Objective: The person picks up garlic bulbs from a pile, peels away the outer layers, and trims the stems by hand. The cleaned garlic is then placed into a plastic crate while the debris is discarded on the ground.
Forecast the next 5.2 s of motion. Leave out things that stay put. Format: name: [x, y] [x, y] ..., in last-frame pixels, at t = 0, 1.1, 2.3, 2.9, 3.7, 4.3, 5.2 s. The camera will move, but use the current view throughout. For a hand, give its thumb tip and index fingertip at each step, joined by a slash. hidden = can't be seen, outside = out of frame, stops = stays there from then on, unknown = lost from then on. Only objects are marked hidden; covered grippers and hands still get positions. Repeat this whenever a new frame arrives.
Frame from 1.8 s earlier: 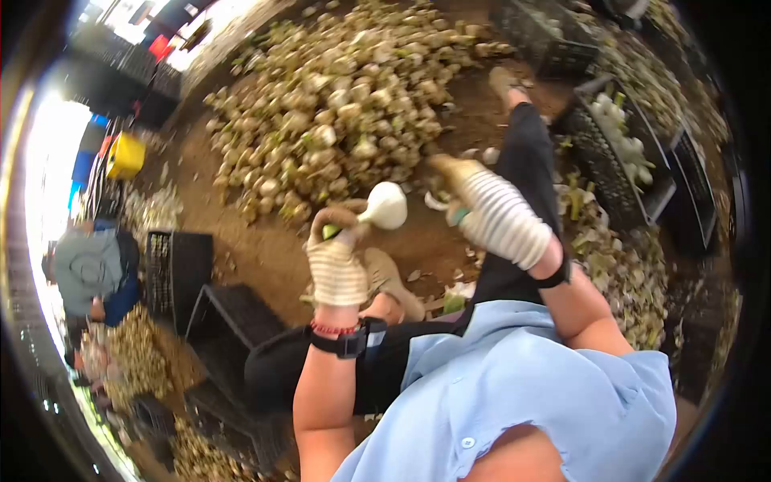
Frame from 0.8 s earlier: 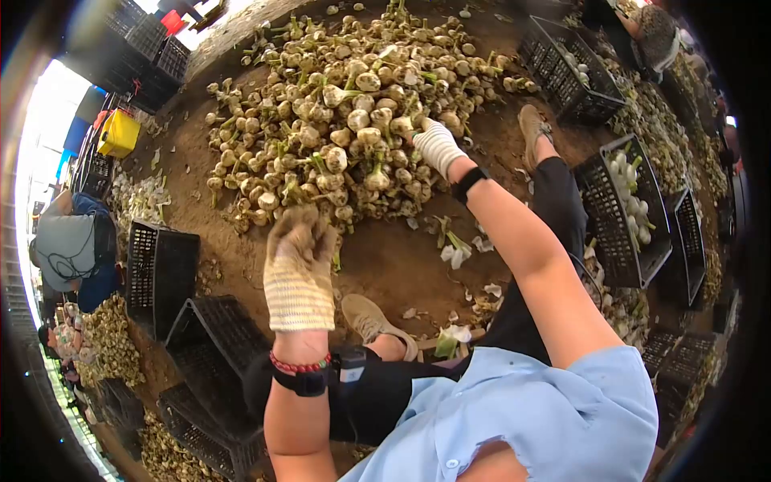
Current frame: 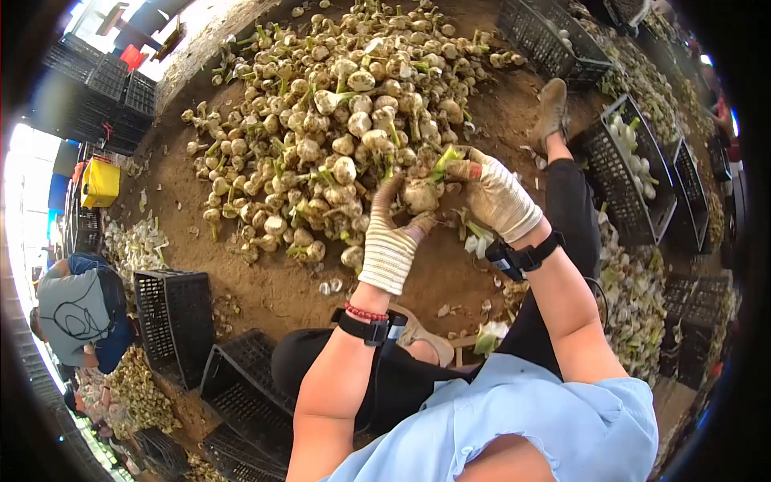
garlic bulb: [422, 193] [431, 257] [483, 260] [509, 256] hidden hidden hidden
garlic bulb: hidden hidden hidden hidden hidden [446, 204] [481, 248]
left hand: [437, 220]/[397, 175] [408, 242]/[404, 224] [479, 285]/[487, 269] [482, 269]/[489, 255] [440, 219]/[432, 204] [457, 215]/[439, 195] [481, 263]/[475, 242]
right hand: [461, 154]/[442, 149] [469, 276]/[458, 270] [501, 257]/[498, 242] [512, 277]/[519, 227] [458, 114]/[452, 98] [468, 225]/[473, 189] [507, 247]/[499, 222]

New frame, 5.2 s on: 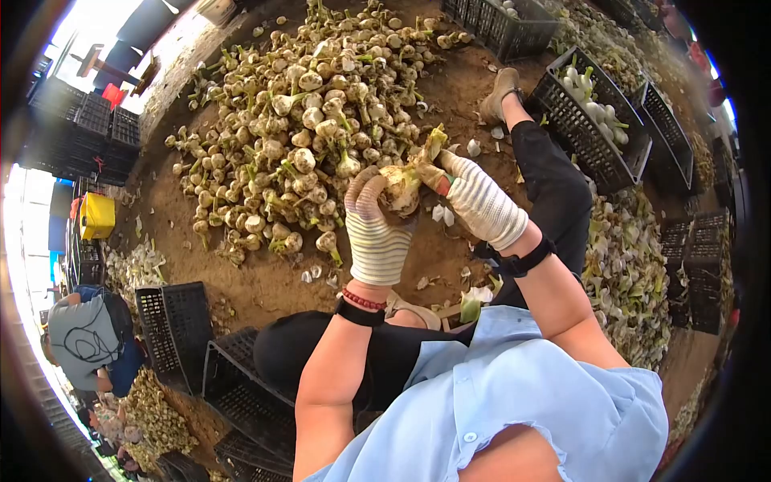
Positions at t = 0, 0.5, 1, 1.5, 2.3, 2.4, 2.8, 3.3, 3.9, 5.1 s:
garlic bulb: [401, 186] [405, 189] [406, 192] [424, 185] [530, 114] [583, 81] hidden hidden hidden hidden
garlic bulb: hidden hidden hidden hidden hidden hidden [408, 136] [404, 159] [395, 194] [399, 189]
left hand: [412, 204]/[385, 175] [384, 177]/[398, 174] [380, 180]/[373, 169] [421, 206]/[415, 189] [421, 186]/[401, 151] [412, 184]/[393, 156] [392, 176]/[382, 164] [382, 178]/[374, 171] [411, 212]/[384, 177] [390, 198]/[377, 182]
right hand: [425, 179]/[417, 161] [440, 183]/[427, 173] [479, 188]/[472, 178] [451, 186]/[452, 172] [535, 118]/[529, 107] [564, 92]/[555, 89] [417, 137]/[420, 124] [397, 163]/[400, 132] [412, 194]/[404, 176] [421, 196]/[412, 187]

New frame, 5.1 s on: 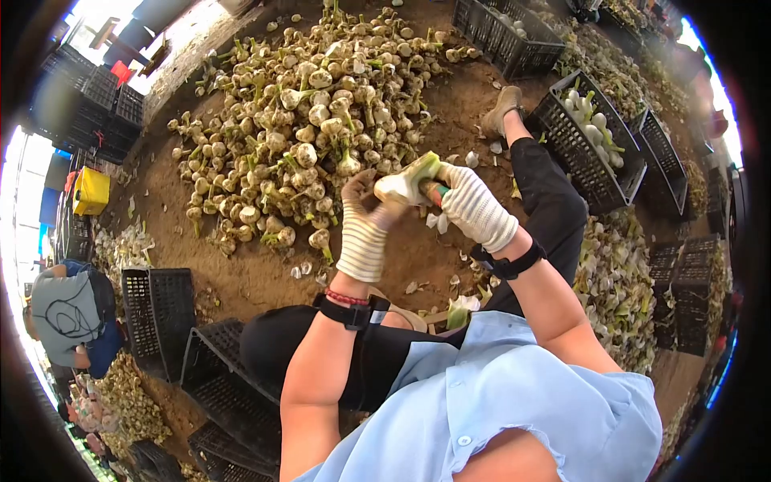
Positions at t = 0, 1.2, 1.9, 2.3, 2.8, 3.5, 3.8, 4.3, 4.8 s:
garlic bulb: [399, 189] [405, 184] [383, 185] [395, 183] [586, 89] hidden hidden hidden hidden
garlic bulb: hidden hidden hidden hidden hidden [405, 117] [386, 174] [373, 204] [412, 200]
left hand: [392, 193]/[380, 177] [402, 197]/[398, 183] [351, 195]/[364, 187] [377, 186]/[380, 182] [412, 181]/[403, 172] [371, 184]/[371, 181] [380, 184]/[378, 172] [390, 219]/[366, 191] [420, 218]/[401, 190]
right hand: [422, 193]/[415, 185] [448, 190]/[443, 169] [469, 224]/[459, 215] [453, 201]/[439, 192] [538, 100]/[530, 97] [409, 118]/[410, 109] [411, 149]/[402, 145] [514, 123]/[503, 118] [436, 187]/[406, 182]

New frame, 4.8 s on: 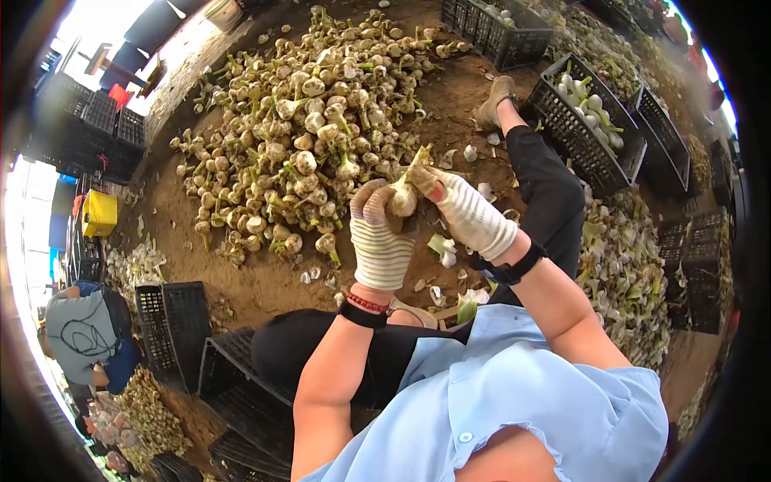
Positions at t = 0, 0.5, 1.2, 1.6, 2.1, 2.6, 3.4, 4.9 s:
garlic bulb: [404, 198] [405, 205] [400, 200] [403, 203] [377, 195] [402, 196] [367, 192] hidden
left hand: [415, 215]/[391, 188] [418, 217]/[392, 194] [421, 218]/[385, 188] [378, 190]/[385, 189] [352, 193]/[350, 186] [394, 206]/[391, 192] [336, 197]/[345, 190] [338, 191]/[339, 189]
right hand: [424, 183]/[397, 180] [424, 195]/[407, 186] [419, 196]/[412, 188] [426, 208]/[416, 204] [476, 233]/[471, 217] [422, 198]/[426, 184] [459, 224]/[460, 219] [337, 124]/[325, 123]

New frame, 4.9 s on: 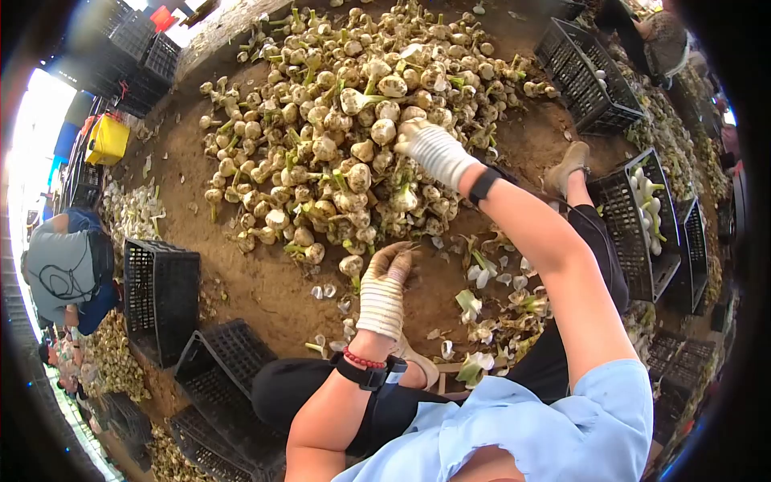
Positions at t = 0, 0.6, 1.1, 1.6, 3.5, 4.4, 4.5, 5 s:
garlic bulb: [410, 130] [478, 299] [491, 327] [483, 312] [588, 173] hidden hidden hidden
left hand: [405, 254]/[404, 244] [480, 319]/[464, 275] [487, 334]/[494, 332] [464, 298]/[480, 293] [457, 291]/[443, 246] [388, 267]/[382, 250] [384, 265]/[378, 248] [403, 271]/[402, 255]
right hand: [416, 150]/[401, 142] [533, 323]/[502, 285] [504, 325]/[500, 304] [528, 320]/[512, 306] [580, 181]/[579, 175] [398, 164]/[415, 157] [413, 160]/[422, 156] [404, 166]/[401, 151]

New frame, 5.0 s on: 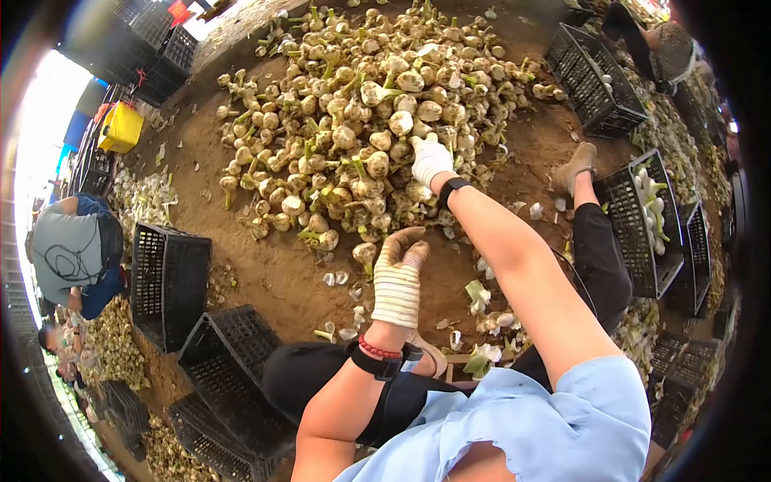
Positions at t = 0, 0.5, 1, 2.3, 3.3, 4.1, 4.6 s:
garlic bulb: hidden [452, 221] [482, 270] [492, 282] [520, 291] hidden hidden
garlic bulb: hidden hidden hidden hidden hidden [424, 193] [441, 256]
left hand: [422, 245]/[420, 230] [465, 247]/[437, 204] [495, 297]/[472, 248] [474, 275]/[469, 261] [500, 296]/[500, 289] [409, 231]/[401, 218] [442, 251]/[431, 234]
right hand: [420, 156]/[417, 142] [482, 216]/[459, 197] [512, 259]/[503, 235] [536, 289]/[540, 268] [534, 305]/[546, 263] [425, 205]/[438, 184] [457, 274]/[454, 239]

